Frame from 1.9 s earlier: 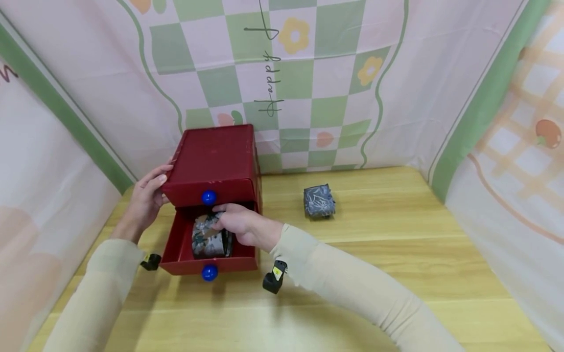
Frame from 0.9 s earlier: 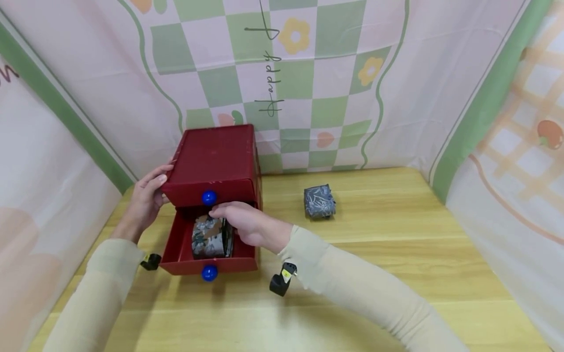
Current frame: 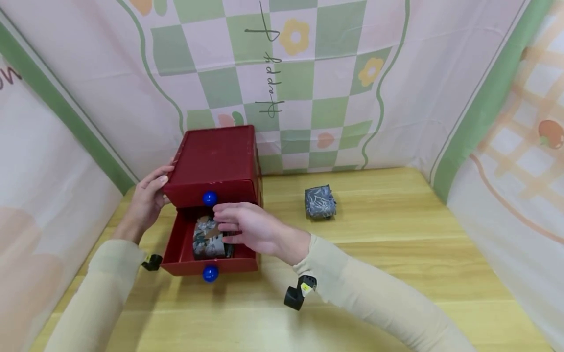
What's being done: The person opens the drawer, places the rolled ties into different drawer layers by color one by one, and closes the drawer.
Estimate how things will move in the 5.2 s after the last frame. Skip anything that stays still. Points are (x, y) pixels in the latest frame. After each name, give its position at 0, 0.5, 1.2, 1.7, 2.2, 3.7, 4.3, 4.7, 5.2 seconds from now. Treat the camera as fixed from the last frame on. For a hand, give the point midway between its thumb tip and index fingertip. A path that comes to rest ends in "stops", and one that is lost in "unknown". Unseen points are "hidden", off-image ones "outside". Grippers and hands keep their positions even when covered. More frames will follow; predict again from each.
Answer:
right hand: (227, 211) (230, 219) (224, 241) (217, 282) (216, 285) (215, 279) (216, 276) stops

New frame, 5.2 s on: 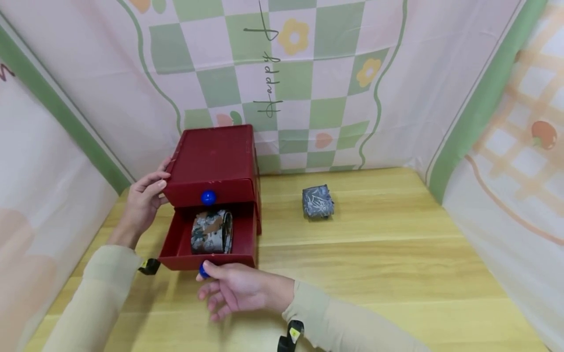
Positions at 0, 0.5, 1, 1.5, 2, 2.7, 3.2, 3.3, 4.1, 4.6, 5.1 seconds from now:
red drawer with blue knob: (210, 246) (210, 244) (211, 240) (212, 234) (215, 226) (216, 215) stops
right hand: (213, 273) (213, 271) (215, 262) (217, 252) (220, 239) (224, 222) (225, 220) (224, 219) (227, 231) (233, 236) (232, 236)

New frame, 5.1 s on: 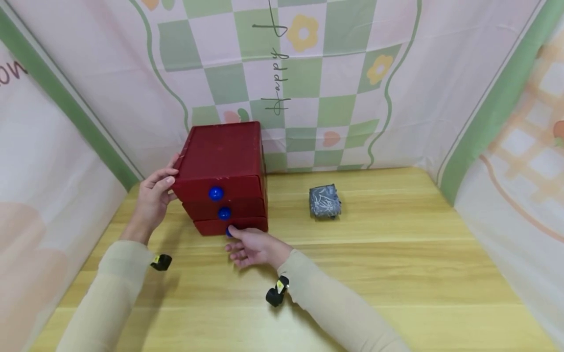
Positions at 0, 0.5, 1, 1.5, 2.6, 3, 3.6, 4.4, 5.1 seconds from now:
red drawer with blue knob: (230, 226) (230, 226) (230, 227) (230, 229) (229, 237) (229, 243) (227, 252) (225, 259) (225, 259)
right hand: (238, 234) (237, 235) (238, 236) (236, 241) (234, 255) (235, 266) (231, 286) (227, 301) (227, 303)

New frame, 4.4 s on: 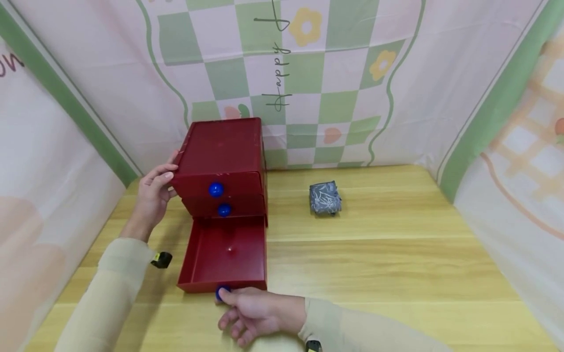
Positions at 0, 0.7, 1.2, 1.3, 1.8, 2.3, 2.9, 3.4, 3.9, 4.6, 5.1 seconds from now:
right hand: (228, 298) (228, 299) (234, 315) (235, 316) (253, 278) (282, 236) (321, 191) (336, 182) (337, 184) (340, 187) unknown

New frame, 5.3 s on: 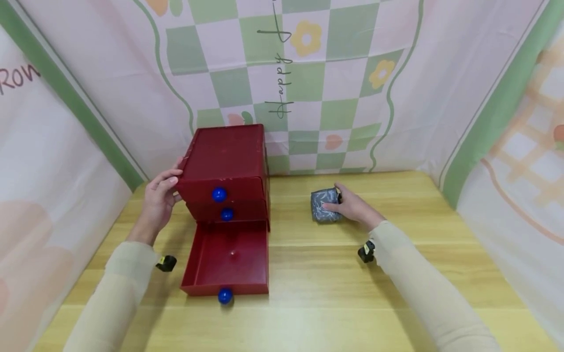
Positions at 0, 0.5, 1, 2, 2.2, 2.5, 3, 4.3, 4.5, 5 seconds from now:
rolled gray leaf-pattern tie: (325, 205) (326, 205) (326, 206) (326, 210) (325, 210) (324, 210) (315, 205) (280, 216) (274, 220) (257, 229)
right hand: (342, 193) (342, 194) (342, 194) (338, 195) (338, 196) (336, 197) (325, 193) (292, 208) (284, 211) (267, 219)

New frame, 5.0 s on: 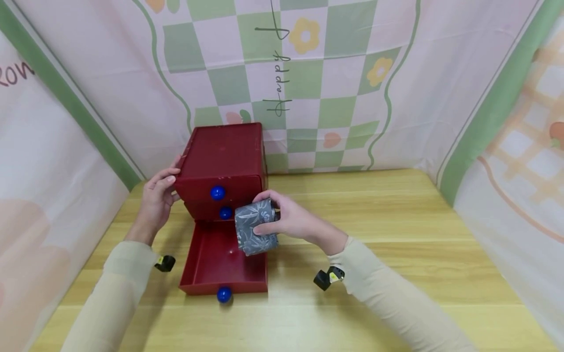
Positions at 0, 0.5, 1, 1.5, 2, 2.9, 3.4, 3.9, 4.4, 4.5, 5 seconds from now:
rolled gray leaf-pattern tie: (256, 227) (244, 236) (241, 241) (234, 246) (228, 254) (219, 260) stops
right hand: (266, 217) (256, 225) (253, 230) (246, 235) (240, 241) (234, 249) (236, 249) (237, 251) (237, 268) stops

